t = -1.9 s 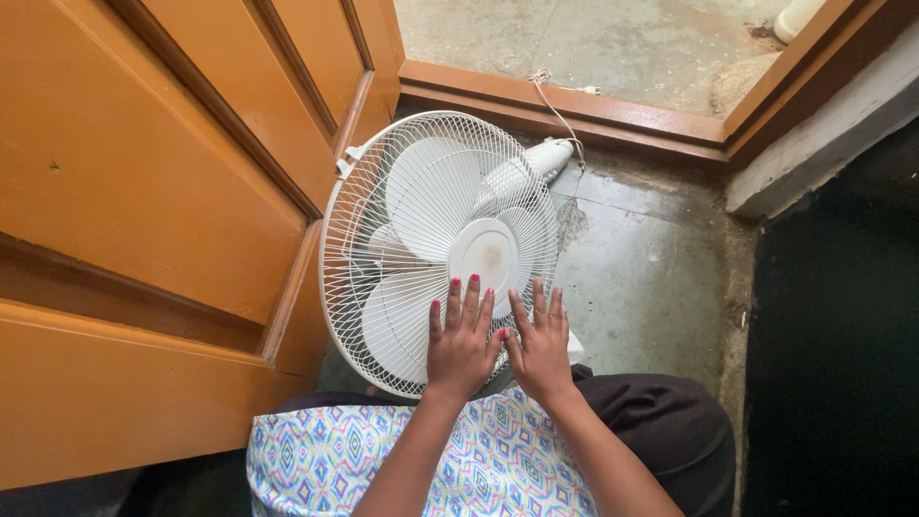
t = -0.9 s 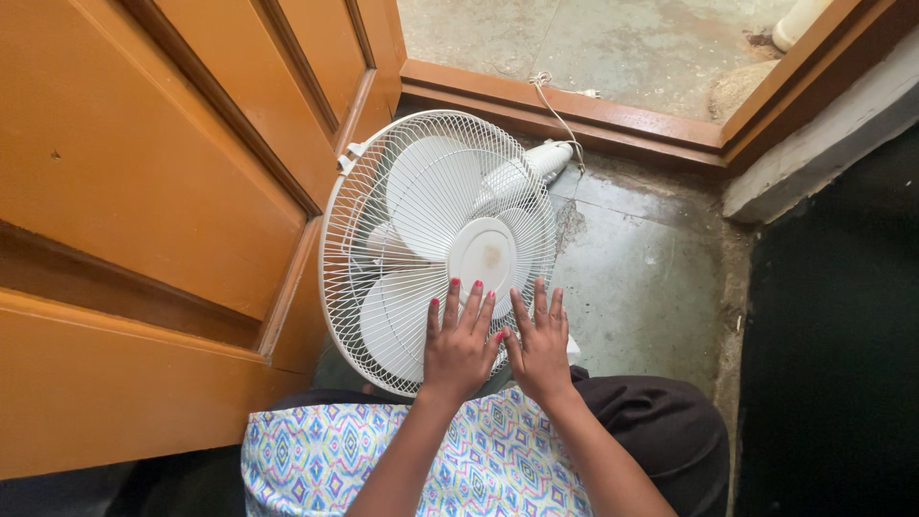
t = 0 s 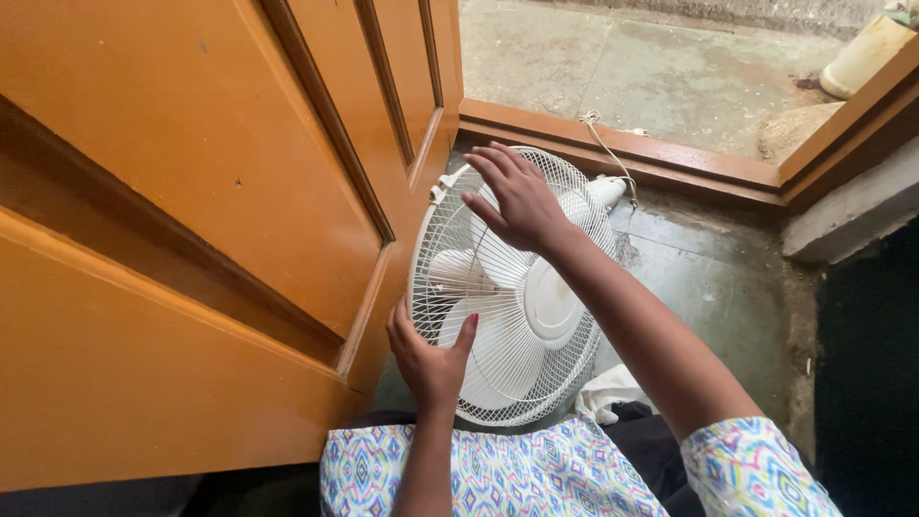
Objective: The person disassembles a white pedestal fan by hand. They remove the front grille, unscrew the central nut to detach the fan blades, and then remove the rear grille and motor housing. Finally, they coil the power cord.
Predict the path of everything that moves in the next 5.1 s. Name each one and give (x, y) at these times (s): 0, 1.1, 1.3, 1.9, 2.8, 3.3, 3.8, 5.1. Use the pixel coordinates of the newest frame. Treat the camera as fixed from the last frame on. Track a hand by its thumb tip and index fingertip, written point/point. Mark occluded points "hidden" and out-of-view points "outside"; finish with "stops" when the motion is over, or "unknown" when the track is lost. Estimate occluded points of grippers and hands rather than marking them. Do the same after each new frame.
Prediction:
white wire front grille with rim ring: (523, 292) (518, 293) (519, 293) (533, 306) (547, 309) (651, 311) (838, 313) (768, 295)
left hand: (475, 317)/(405, 294) (466, 320)/(403, 289) (462, 318)/(403, 289) (434, 306)/(395, 292) (471, 320)/(411, 292) (573, 364)/(519, 298) (683, 471)/(642, 357) (417, 324)/(404, 319)
right hand: (466, 197)/(470, 159) (459, 186)/(472, 183) (457, 185)/(467, 180) (499, 215)/(502, 188) (598, 358)/(620, 331) (568, 451)/(631, 358) (633, 439)/(731, 386) (871, 374)/outside

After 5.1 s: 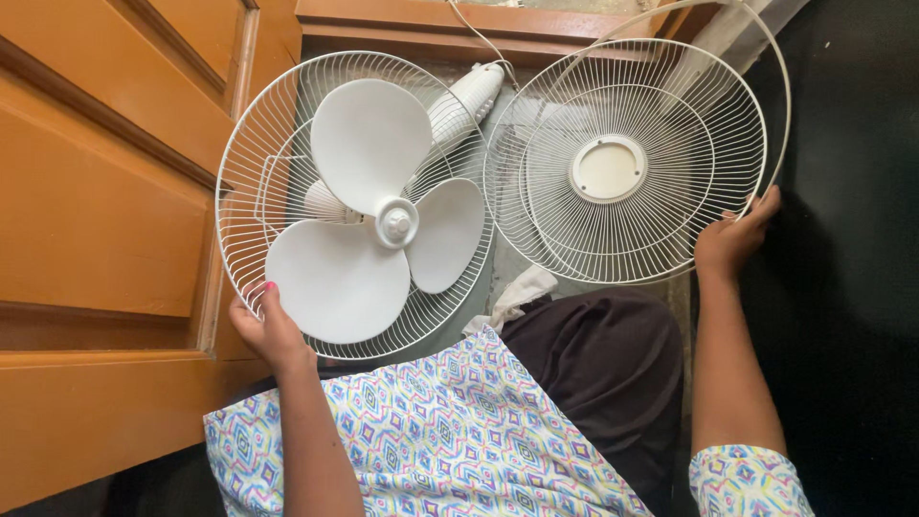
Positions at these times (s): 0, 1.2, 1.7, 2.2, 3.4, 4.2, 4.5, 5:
white wire front grille with rim ring: (620, 164) (552, 161) stops
white fan body with rear grille: (359, 205) (364, 205) (368, 214) (353, 201) (381, 206) (407, 216) (410, 210) (415, 210)
white three-blade fan propeller: (395, 223) (398, 223) (402, 229) (382, 216) (399, 227) (427, 246) (435, 237) (434, 241)
left hand: (268, 286)/(256, 284) (250, 292)/(261, 286) (240, 267)/(238, 262) (225, 271)/(236, 266) (246, 256)/(248, 259) (268, 262)/(260, 258) (286, 273)/(271, 268) (330, 278)/(253, 277)
right hand: (735, 216)/(777, 185) (509, 278)/(519, 256) (487, 242)/(503, 232) (501, 210)/(505, 206) (529, 241)/(539, 237) (551, 268)/(559, 253) (558, 251)/(561, 236) (463, 257)/(479, 238)

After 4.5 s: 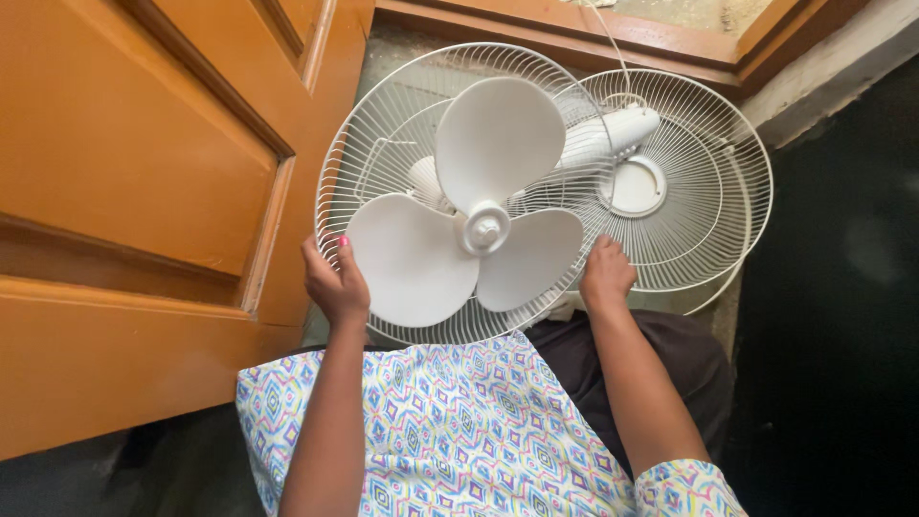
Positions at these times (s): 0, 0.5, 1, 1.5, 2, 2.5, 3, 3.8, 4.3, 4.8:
left hand: (341, 240)/(326, 233) (385, 252)/(315, 238) (473, 291)/(421, 222) (480, 288)/(422, 232) (482, 289)/(422, 237) (482, 289)/(423, 234) (481, 334)/(452, 289) (474, 307)/(461, 266) (488, 317)/(486, 293) (469, 308)/(447, 259)
right hand: (599, 263)/(605, 249) (514, 254)/(532, 237) (480, 241)/(505, 245) (484, 236)/(505, 249) (490, 253)/(505, 232) (486, 250)/(507, 244) (481, 247)/(505, 242) (484, 261)/(481, 238) (483, 252)/(485, 235) (482, 253)/(482, 235)

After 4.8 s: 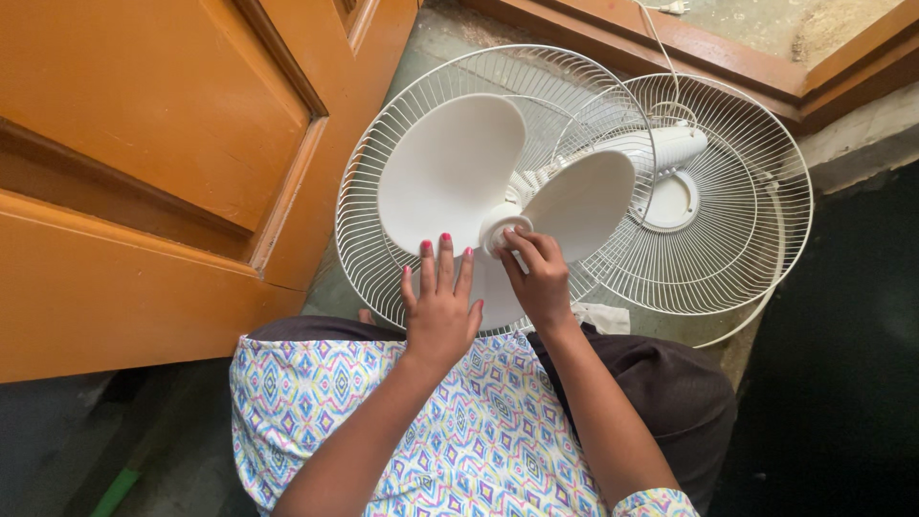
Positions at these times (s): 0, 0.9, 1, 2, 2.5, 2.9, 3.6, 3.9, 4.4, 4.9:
left hand: (479, 303)/(467, 250) (473, 278)/(469, 228) (469, 279)/(461, 227) (463, 276)/(453, 228) (466, 301)/(444, 254) (462, 285)/(448, 239) (470, 316)/(447, 279) (490, 314)/(488, 289) (437, 266)/(410, 214) (435, 268)/(405, 213)

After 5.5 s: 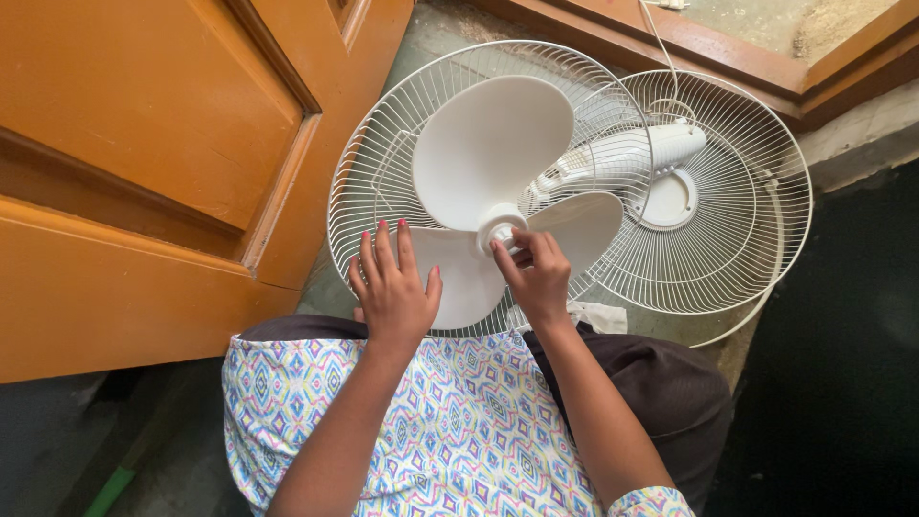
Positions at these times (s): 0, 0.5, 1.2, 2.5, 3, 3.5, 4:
left hand: (434, 270)/(400, 224) (450, 268)/(424, 214) (447, 271)/(423, 217) (448, 274)/(423, 219) stops
right hand: (495, 244)/(513, 235) (496, 253)/(493, 232) (496, 260)/(495, 235) (498, 248)/(511, 234) (496, 254)/(491, 235) (502, 244)/(514, 235) (495, 250)/(496, 231)

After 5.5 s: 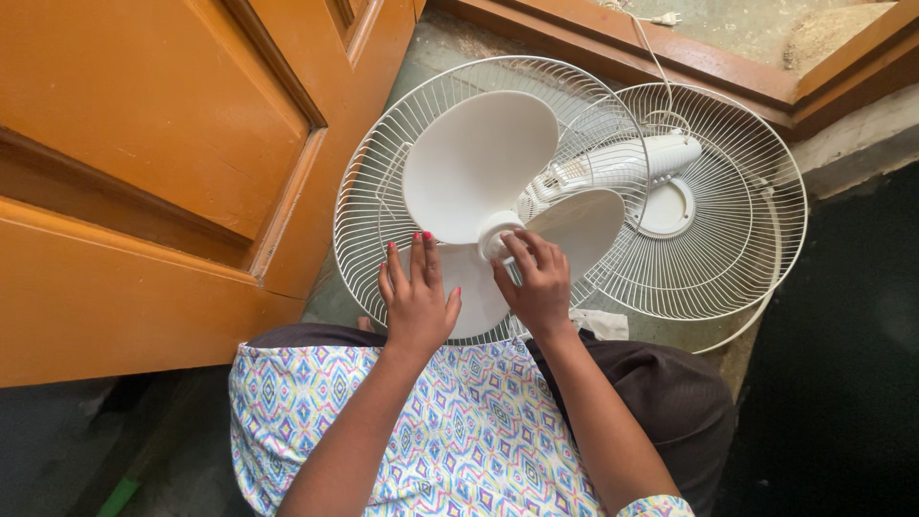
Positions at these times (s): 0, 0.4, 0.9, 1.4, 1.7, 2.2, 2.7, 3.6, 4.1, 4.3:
white plastic blade nut: (504, 244) (503, 245) (505, 247) (590, 291) (589, 319) (576, 323) stops
right hand: (497, 262)/(507, 236) (502, 258)/(503, 239) (502, 259)/(511, 240) (589, 294)/(599, 280) (591, 318)/(591, 305) (579, 322)/(583, 309) (590, 261)/(636, 227) (585, 242)/(636, 206) (601, 236)/(629, 220) (617, 225)/(628, 226)

